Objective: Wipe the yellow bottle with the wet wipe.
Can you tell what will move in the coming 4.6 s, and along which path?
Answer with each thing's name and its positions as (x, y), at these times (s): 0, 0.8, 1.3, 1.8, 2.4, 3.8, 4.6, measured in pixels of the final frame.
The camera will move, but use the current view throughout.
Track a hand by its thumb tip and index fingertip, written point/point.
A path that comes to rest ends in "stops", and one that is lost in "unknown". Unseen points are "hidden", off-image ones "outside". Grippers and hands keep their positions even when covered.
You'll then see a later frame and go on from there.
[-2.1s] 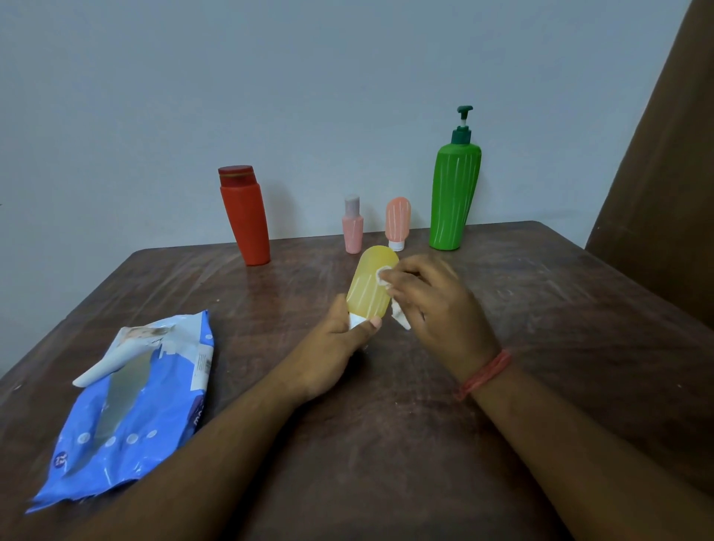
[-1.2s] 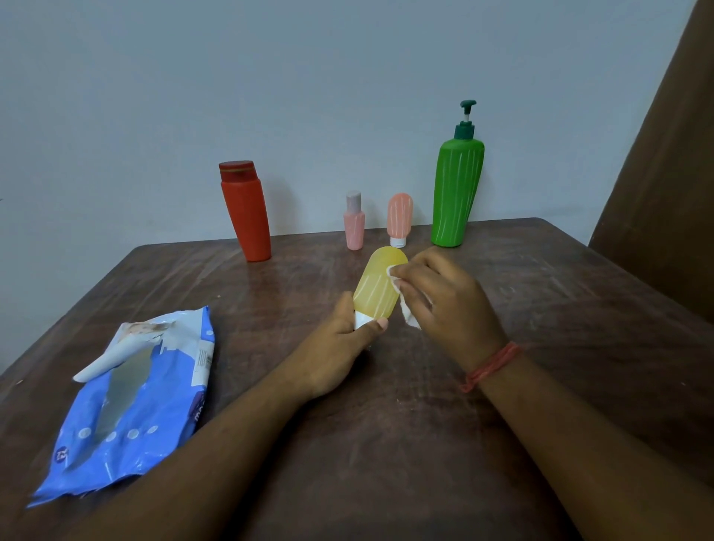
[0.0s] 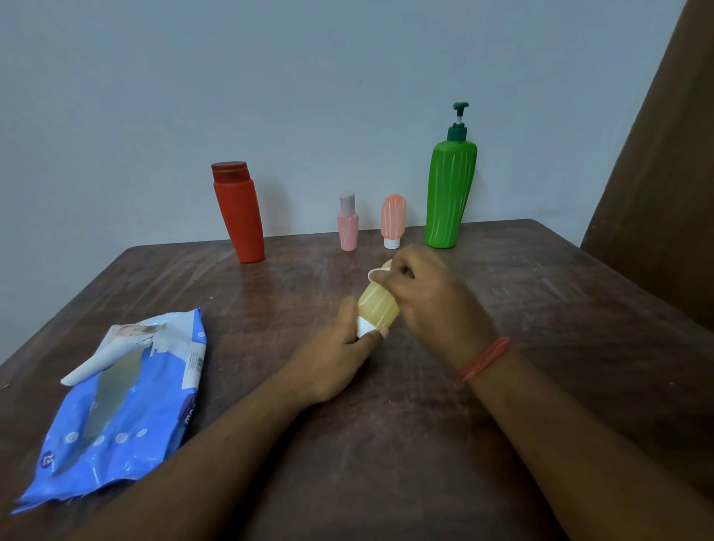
yellow bottle with white cap: (379, 301) (378, 287) (369, 280) (361, 277) (355, 272) (383, 297) (389, 305)
white wet wipe: (377, 274) (408, 282) (396, 289) (391, 306) (382, 306) (380, 267) (382, 289)
left hand: (384, 326)/(367, 323) (376, 315)/(365, 313) (373, 306)/(367, 306) (370, 309)/(366, 305) (359, 311)/(361, 303) (383, 327)/(369, 323) (385, 333)/(373, 323)
right hand: (393, 273)/(385, 273) (409, 272)/(397, 260) (399, 272)/(391, 267) (382, 286)/(378, 283) (377, 290)/(370, 291) (404, 274)/(382, 267) (407, 283)/(386, 281)

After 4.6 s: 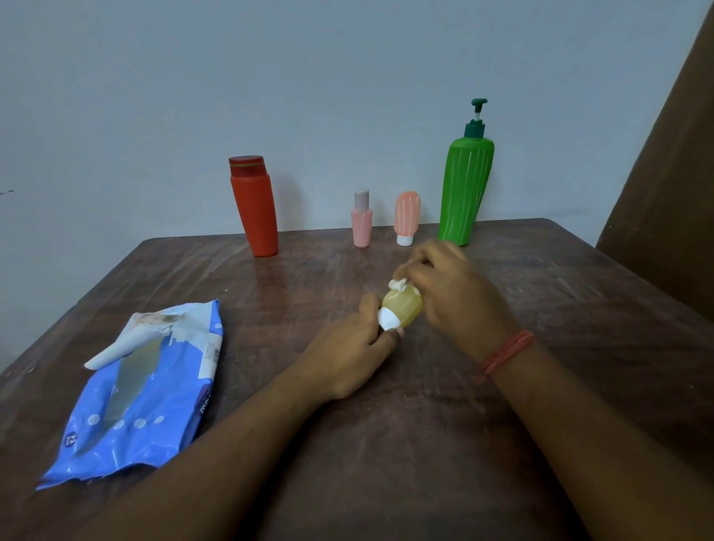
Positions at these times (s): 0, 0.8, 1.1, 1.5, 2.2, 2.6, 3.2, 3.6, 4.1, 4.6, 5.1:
yellow bottle with white cap: (404, 301) (404, 297) (396, 298) (398, 293) (401, 295) (392, 279) (382, 265) (386, 266) (399, 279) (397, 279) (417, 297)
white wet wipe: (397, 284) (404, 280) (394, 288) (401, 282) (403, 278) (384, 290) (390, 283) (396, 281) (422, 265) (379, 300) (432, 264)
left hand: (400, 328)/(387, 318) (398, 324)/(385, 316) (397, 321)/(384, 316) (396, 319)/(383, 315) (397, 322)/(385, 312) (389, 307)/(381, 300) (381, 293)/(375, 297) (386, 295)/(378, 299) (392, 311)/(385, 303) (393, 312)/(387, 303) (401, 325)/(394, 312)
right hand: (423, 279)/(401, 277) (430, 279)/(403, 275) (423, 286)/(397, 282) (423, 284)/(399, 279) (427, 279)/(401, 272) (416, 288)/(392, 280) (407, 284)/(390, 272) (410, 280)/(394, 271) (436, 259)/(421, 250) (399, 300)/(380, 294) (443, 261)/(434, 257)

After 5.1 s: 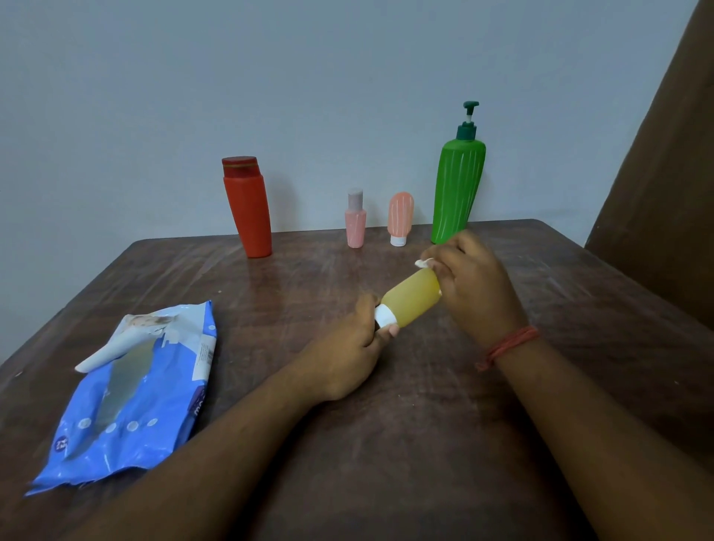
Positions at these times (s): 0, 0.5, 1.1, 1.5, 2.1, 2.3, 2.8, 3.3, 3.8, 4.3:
yellow bottle with white cap: (411, 297) (400, 296) (394, 285) (395, 282) (371, 265) (376, 264) (373, 266) (364, 262) (356, 255) (339, 263)
white wet wipe: (425, 264) (402, 273) (423, 277) (427, 276) (376, 310) (389, 296) (398, 280) (388, 291) (387, 299) (360, 292)
left hand: (395, 324)/(388, 312) (389, 316)/(381, 311) (381, 305)/(379, 297) (379, 303)/(378, 295) (358, 287)/(363, 295) (370, 293)/(368, 301) (369, 294)/(368, 305) (362, 291)/(367, 297) (353, 293)/(366, 290) (349, 295)/(353, 281)
right hand: (436, 261)/(427, 257) (418, 272)/(403, 272) (430, 266)/(417, 257) (431, 263)/(422, 254) (375, 302)/(366, 290) (398, 285)/(387, 280) (392, 278)/(394, 274) (380, 295)/(375, 285) (381, 290)/(378, 289) (365, 302)/(355, 289)

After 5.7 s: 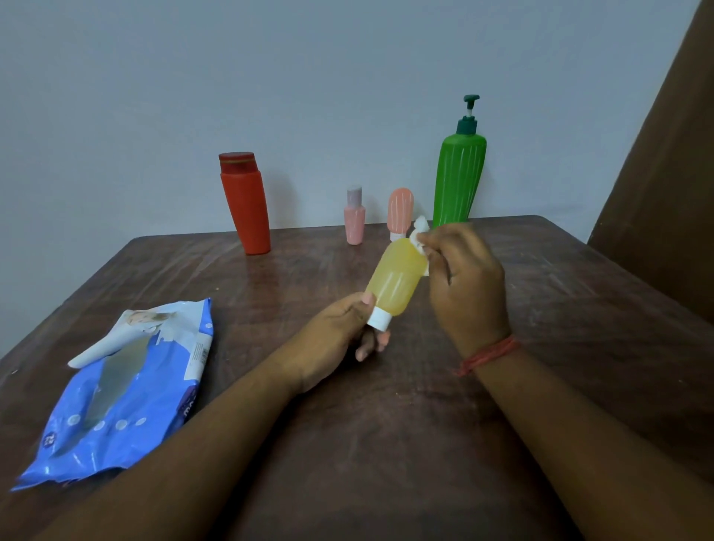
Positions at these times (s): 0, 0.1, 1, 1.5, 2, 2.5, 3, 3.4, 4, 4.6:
yellow bottle with white cap: (396, 279) (379, 274) (381, 276) (386, 278) (376, 270) (372, 268) (382, 279) (368, 269) (388, 276) (369, 257)
white wet wipe: (421, 240) (402, 234) (377, 270) (381, 272) (377, 291) (379, 297) (397, 275) (376, 297) (419, 263) (397, 293)
left hand: (373, 294)/(386, 322) (363, 287)/(382, 310) (380, 303)/(384, 320) (382, 299)/(386, 315) (369, 289)/(377, 314) (364, 290)/(380, 310) (377, 295)/(382, 317) (362, 289)/(379, 305) (375, 300)/(381, 316) (364, 292)/(367, 291)
right hand: (438, 252)/(424, 237) (423, 266)/(401, 242) (402, 279)/(378, 269) (405, 282)/(382, 275) (398, 293)/(380, 290) (390, 299)/(378, 291) (408, 278)/(394, 271) (386, 295)/(374, 288) (419, 258)/(409, 248) (379, 286)/(375, 292)

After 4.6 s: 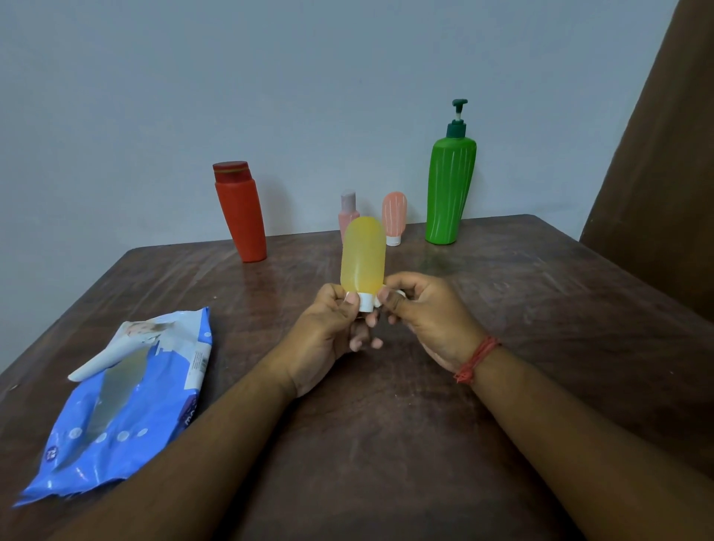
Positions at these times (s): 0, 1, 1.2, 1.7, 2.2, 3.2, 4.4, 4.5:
yellow bottle with white cap: (364, 261) (380, 278) (394, 282) (380, 275) (377, 270) (345, 249) (342, 266) (357, 276)
white wet wipe: (393, 296) (390, 254) (412, 239) (364, 271) (377, 260) (377, 289) (383, 285) (391, 276)
left hand: (360, 296)/(363, 295) (376, 309)/(367, 310) (381, 313)/(372, 315) (369, 299)/(361, 304) (365, 300)/(361, 304) (338, 281)/(361, 287) (365, 293)/(368, 273) (377, 303)/(375, 278)
right hand: (375, 290)/(371, 295) (399, 260)/(393, 255) (425, 241)/(417, 233) (381, 277)/(367, 274) (406, 263)/(385, 255) (367, 289)/(366, 287) (380, 280)/(376, 275) (385, 272)/(380, 269)

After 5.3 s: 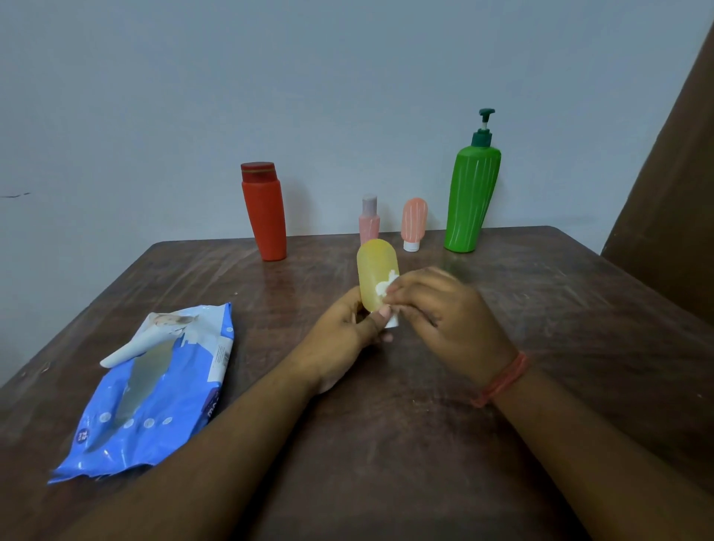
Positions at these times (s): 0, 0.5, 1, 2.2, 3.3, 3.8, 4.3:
yellow bottle with white cap: (379, 280) (399, 297) (404, 282) (370, 267) (340, 252) (327, 231) (324, 227)
white wet wipe: (388, 290) (396, 280) (400, 314) (396, 307) (420, 300) (412, 294) (410, 295)
left hand: (393, 305)/(397, 295) (415, 330)/(417, 316) (404, 317)/(407, 296) (376, 297)/(372, 281) (349, 279)/(317, 254) (332, 255)/(305, 235) (331, 251)/(306, 229)
right hand: (403, 300)/(389, 294) (411, 291)/(400, 284) (403, 314)/(381, 291) (397, 292)/(407, 270) (422, 286)/(430, 269) (413, 281)/(420, 266) (409, 283)/(417, 266)

